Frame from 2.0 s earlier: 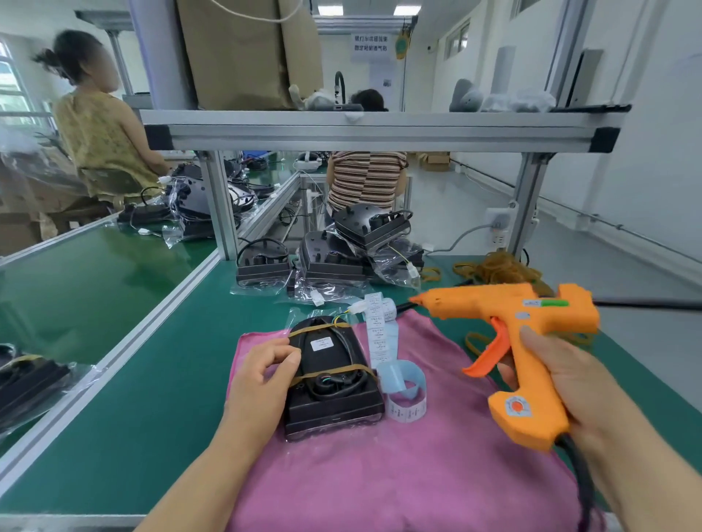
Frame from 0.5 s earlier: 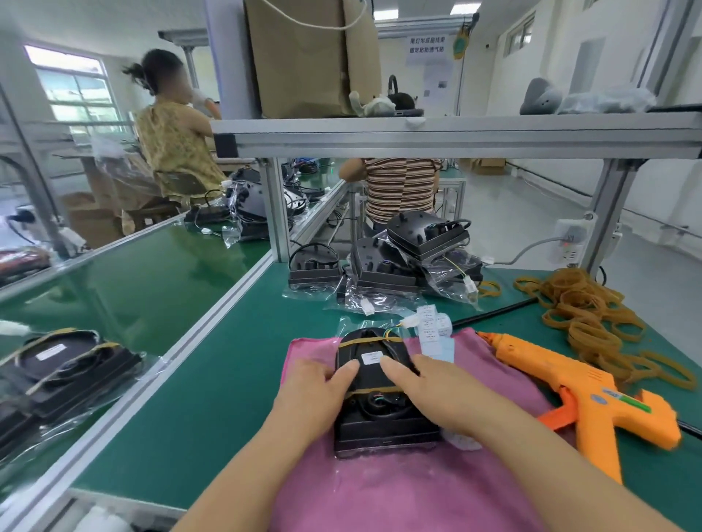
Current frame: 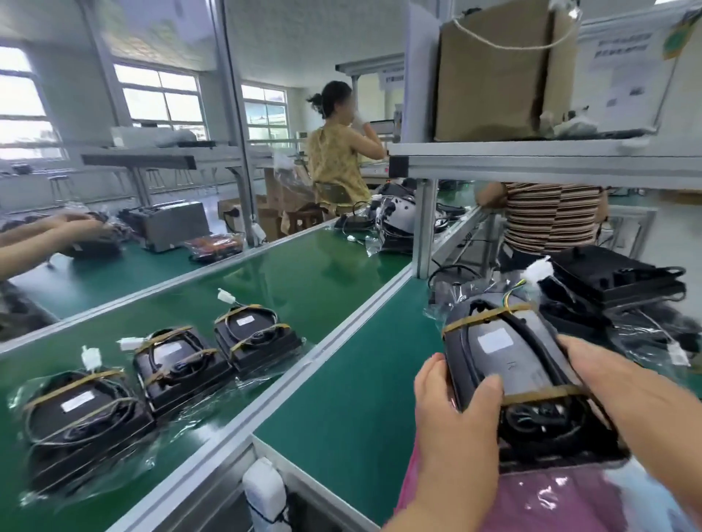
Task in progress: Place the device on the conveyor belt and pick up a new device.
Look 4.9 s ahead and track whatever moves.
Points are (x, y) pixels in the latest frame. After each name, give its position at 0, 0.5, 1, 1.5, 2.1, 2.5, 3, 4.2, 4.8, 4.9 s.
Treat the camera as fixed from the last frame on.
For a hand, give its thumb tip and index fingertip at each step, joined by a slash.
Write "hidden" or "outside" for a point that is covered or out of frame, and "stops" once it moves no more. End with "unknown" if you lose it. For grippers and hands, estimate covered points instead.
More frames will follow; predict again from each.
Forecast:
black device with rubber bands: (523, 384) (334, 292) (135, 341) (100, 393) (104, 394) (104, 394) hidden hidden hidden hidden
black device with loose cable: (452, 287) (452, 287) (452, 287) (452, 287) (452, 287) (452, 287) (452, 287) (455, 289) (474, 307) (492, 327)
left hand: (497, 377)/(469, 348) (295, 281)/(277, 260) (77, 322)/(72, 309) (32, 384)/(14, 383) (13, 345)/outside (305, 300)/(306, 285) (469, 270)/(455, 265) (458, 279)/(440, 292) (449, 307)/(441, 291) (462, 326)/(457, 308)

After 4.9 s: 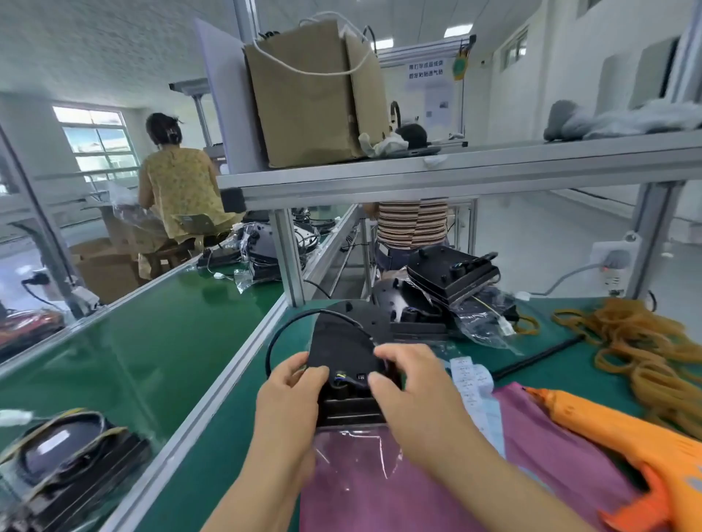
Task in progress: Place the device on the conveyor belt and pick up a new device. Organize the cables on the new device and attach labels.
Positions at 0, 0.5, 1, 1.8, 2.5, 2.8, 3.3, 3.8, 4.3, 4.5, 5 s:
black device with loose cable: (351, 364) (437, 474) (432, 474) (425, 493) (420, 499) (428, 498) (434, 492) (438, 501) stops
left hand: (324, 369)/(316, 350) (406, 481)/(401, 457) (381, 376)/(382, 406) (363, 347)/(375, 350) (368, 373)/(380, 377) (330, 396)/(341, 390) unknown
right hand: (370, 370)/(366, 345) (457, 411)/(453, 402) (456, 422)/(456, 403) (459, 427)/(441, 410) (437, 435)/(439, 425) (442, 439)/(437, 430) (445, 435)/(441, 427) (445, 436)/(439, 427) (445, 436)/(438, 436) (444, 437)/(437, 437) (447, 431)/(441, 421)

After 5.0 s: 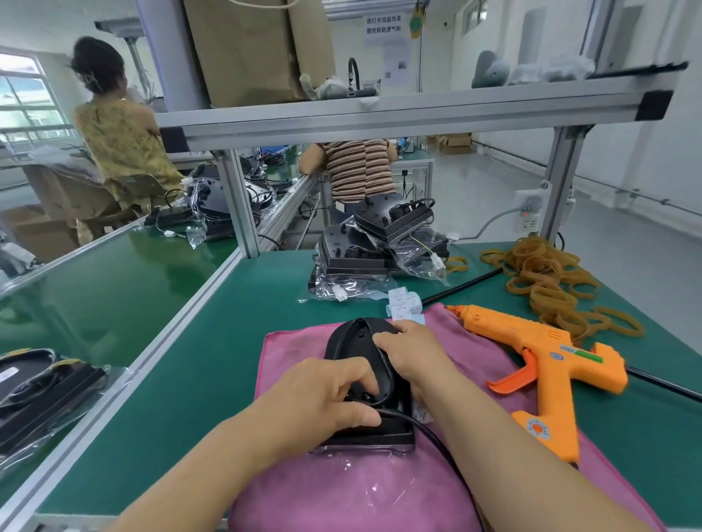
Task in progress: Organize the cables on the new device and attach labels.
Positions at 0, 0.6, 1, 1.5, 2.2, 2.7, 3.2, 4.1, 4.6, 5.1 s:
black device with loose cable: (367, 384) (373, 388) (371, 387) (366, 387) (367, 392) (366, 391) (368, 388) (368, 384) (381, 389) (381, 389)
left hand: (382, 412)/(377, 395) (393, 419)/(389, 409) (400, 417)/(385, 414) (397, 386)/(375, 406) (408, 397)/(385, 401) (398, 387)/(386, 393) (407, 390)/(389, 394) (408, 388)/(388, 393) (369, 324)/(359, 346) (398, 339)/(393, 349)
right hand: (378, 337)/(374, 332) (448, 440)/(446, 436) (431, 379)/(427, 373) (397, 375)/(404, 381) (414, 403)/(406, 381) (398, 400)/(398, 379) (406, 370)/(402, 374) (381, 353)/(399, 331) (442, 317)/(457, 335) (452, 353)/(480, 365)

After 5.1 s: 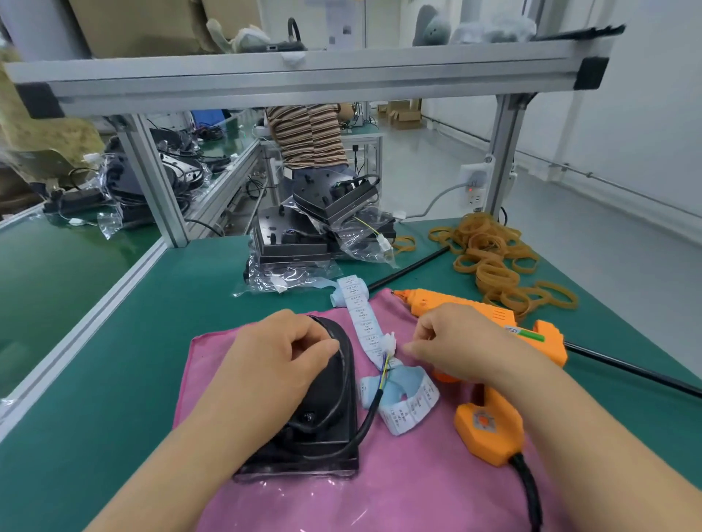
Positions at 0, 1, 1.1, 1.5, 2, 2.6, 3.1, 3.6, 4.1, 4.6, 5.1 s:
blue strip of white labels: (378, 351) (362, 315) (365, 310) (384, 314) (392, 306) (386, 304) (380, 304) (367, 318) (347, 309) stops
small white label: hidden hidden hidden hidden hidden hidden hidden (317, 300) (321, 308) (296, 307) (310, 353)
left hand: (335, 340)/(329, 352) (360, 296)/(373, 313) (355, 285)/(376, 294) (383, 314)/(396, 318) (383, 297)/(376, 294) (374, 289)/(380, 268) (361, 290)/(369, 286) (310, 282)/(334, 266) (300, 281)/(298, 265) (292, 301)/(280, 318) (311, 342)/(300, 350)
right hand: (398, 345)/(427, 354) (408, 225)/(417, 256) (381, 255)/(387, 306) (388, 257)/(380, 260) (383, 263)/(381, 276) (389, 273)/(373, 282) (390, 286)/(387, 291) (376, 276)/(396, 261) (316, 301)/(316, 302) (332, 298)/(331, 293) (337, 335)/(332, 325)

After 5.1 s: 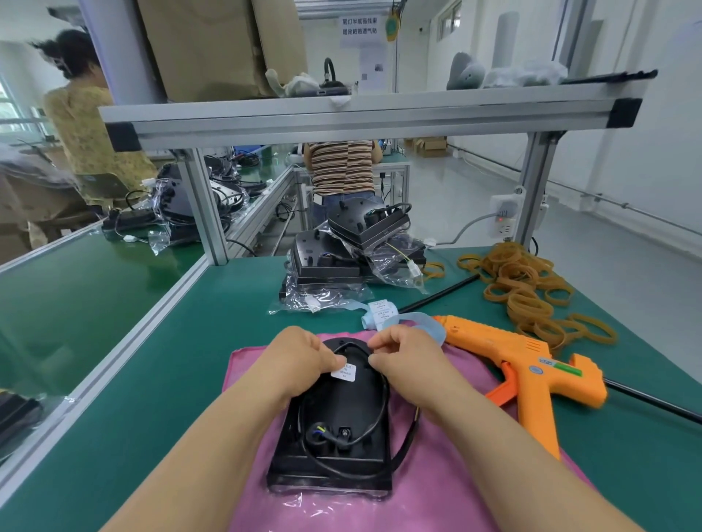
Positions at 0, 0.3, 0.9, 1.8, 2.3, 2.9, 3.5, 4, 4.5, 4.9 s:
left hand: (345, 361)/(335, 368) (340, 361)/(327, 375) (344, 368)/(312, 348) (349, 376)/(318, 358) (341, 367)/(306, 353) (344, 368)/(305, 353) (313, 361)/(305, 353) stops
right hand: (371, 357)/(366, 346) (365, 359)/(362, 346) (345, 369)/(361, 346) (372, 351)/(389, 365) (374, 344)/(389, 357) (490, 389)/(558, 405) (428, 383)/(454, 404) (374, 358)/(374, 355) (351, 357)/(360, 359) (353, 359)/(343, 359)

